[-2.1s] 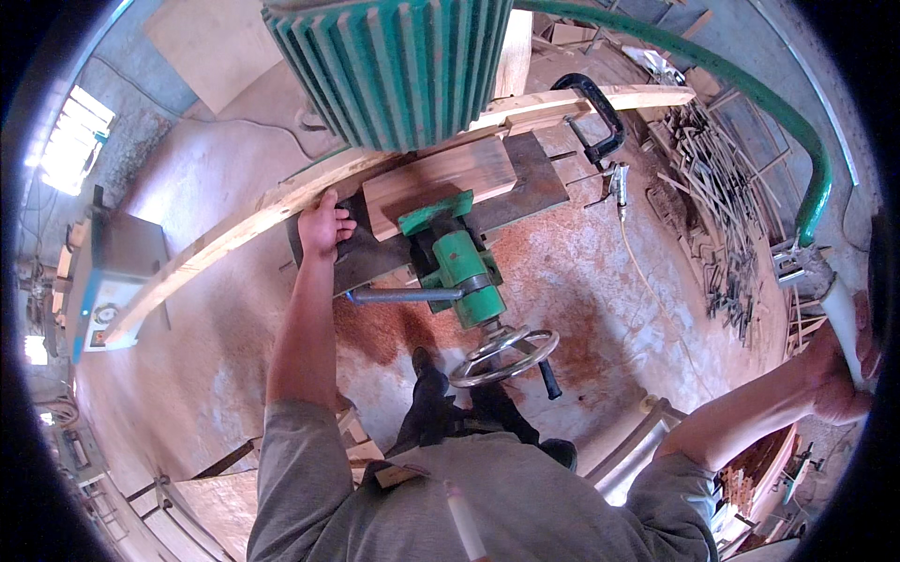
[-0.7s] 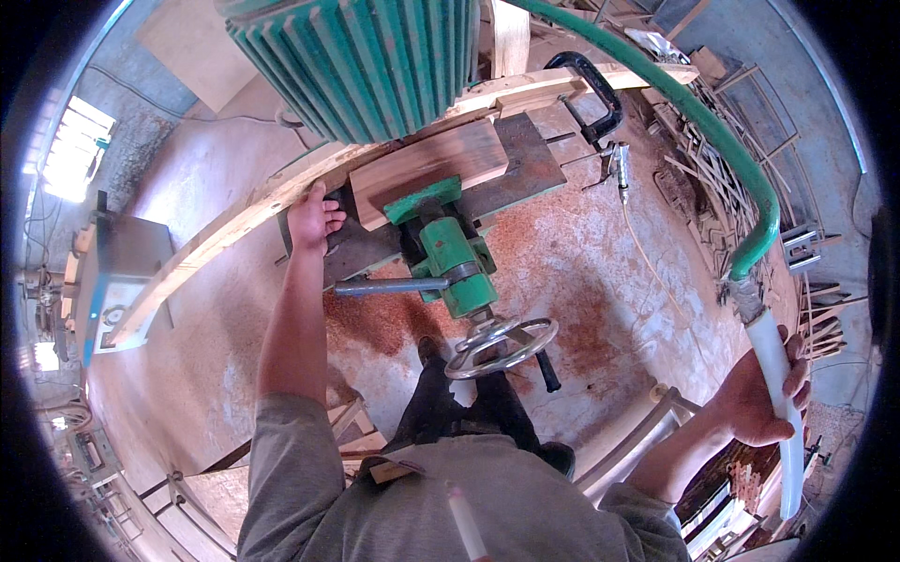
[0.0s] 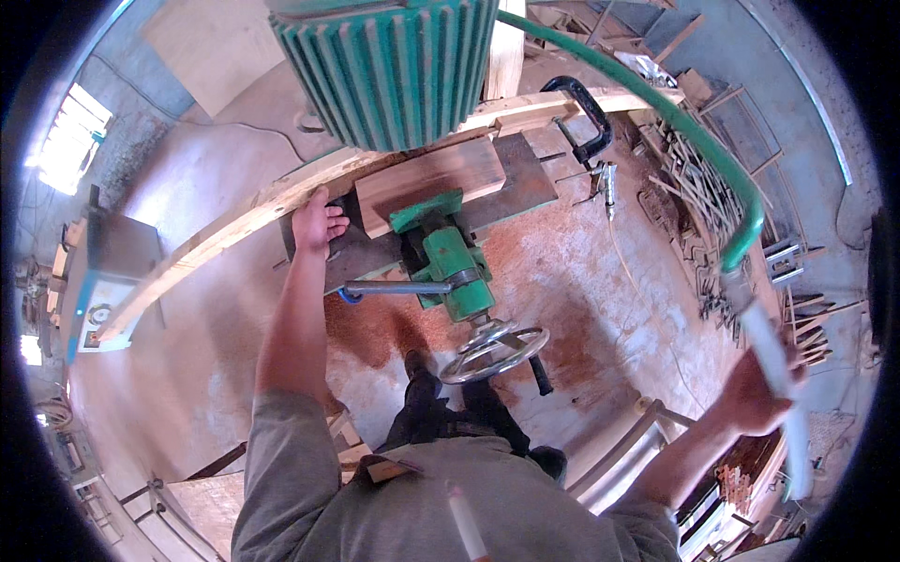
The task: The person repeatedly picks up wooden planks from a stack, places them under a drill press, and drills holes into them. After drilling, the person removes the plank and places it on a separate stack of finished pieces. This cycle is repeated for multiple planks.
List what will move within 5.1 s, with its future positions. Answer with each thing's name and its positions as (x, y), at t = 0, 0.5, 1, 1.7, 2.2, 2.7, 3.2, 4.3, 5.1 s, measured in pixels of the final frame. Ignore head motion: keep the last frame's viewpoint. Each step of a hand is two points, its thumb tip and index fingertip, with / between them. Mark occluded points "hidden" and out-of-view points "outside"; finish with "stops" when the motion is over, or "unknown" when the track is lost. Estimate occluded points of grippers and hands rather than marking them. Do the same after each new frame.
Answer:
metal clamp lever: (397, 288) (397, 288) (527, 251) (516, 252) stops
brown wooden plank: (394, 160) (401, 157) (399, 161) (228, 235) (391, 361) (701, 484) (693, 520) hidden hidden
left hand: (325, 189)/(329, 197) (335, 189)/(339, 195) (337, 189)/(342, 196) (165, 287)/(163, 276) (227, 322)/(227, 272) (650, 403)/(639, 370) (632, 408)/(621, 386) (434, 527)/(416, 514) outside
right hand: (796, 408)/(805, 364) (675, 3)/outside (554, 202)/(557, 216) (616, 275)/(617, 262) (507, 401)/(514, 378) (677, 512)/(679, 511) (674, 534)/(674, 540) (668, 470)/(680, 463) (553, 413)/(562, 390)

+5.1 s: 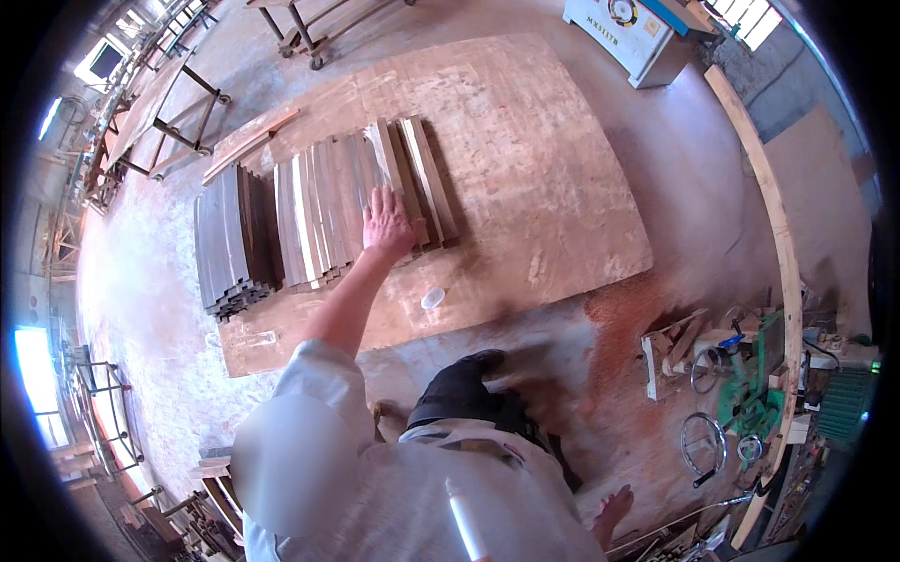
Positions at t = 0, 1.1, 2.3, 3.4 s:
brown wooden plank: (390, 180) (686, 235) (775, 312) (772, 377)
left hand: (417, 221)/(396, 195) (654, 265)/(639, 268) (776, 260)/(774, 258) (776, 330)/(772, 327)
right hand: (628, 487)/(628, 490) (580, 493)/(578, 491) (600, 512)/(596, 507) (709, 494)/(703, 487)

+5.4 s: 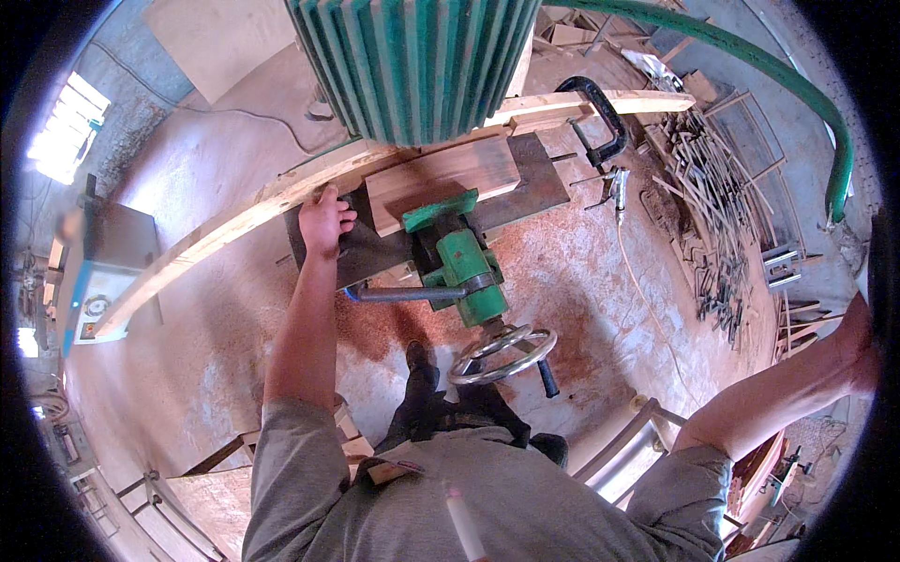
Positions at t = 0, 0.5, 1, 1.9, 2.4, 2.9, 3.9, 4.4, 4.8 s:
green drill press feed lever with white grip: hidden (817, 219) (788, 241) (727, 269) (752, 259) hidden hidden hidden hidden
brown wooden plank: (408, 157) (406, 158) (406, 157) (406, 155) (408, 153) (414, 152) (318, 192) (245, 218) (592, 367)
left hand: (332, 186)/(337, 194) (330, 185)/(335, 195) (328, 186)/(333, 194) (328, 186)/(332, 195) (331, 185)/(335, 193) (339, 183)/(344, 192) (224, 241)/(233, 239) (154, 304)/(160, 286) (416, 403)/(418, 382)

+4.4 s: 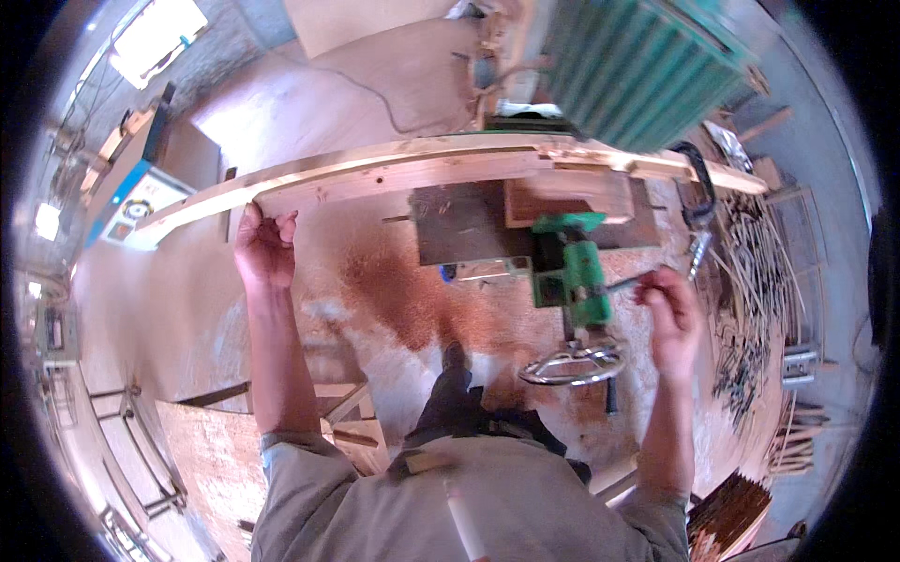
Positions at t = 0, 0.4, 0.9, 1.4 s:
brown wooden plank: (387, 162) (670, 380) (710, 509) (675, 538)
left hand: (249, 210)/(262, 195) (548, 375)/(550, 357) (660, 519)/(670, 521) (622, 526)/(633, 534)
right hand: (650, 297)/(652, 274) (680, 399)/(661, 374) (715, 514)/(717, 500) (674, 547)/(679, 537)

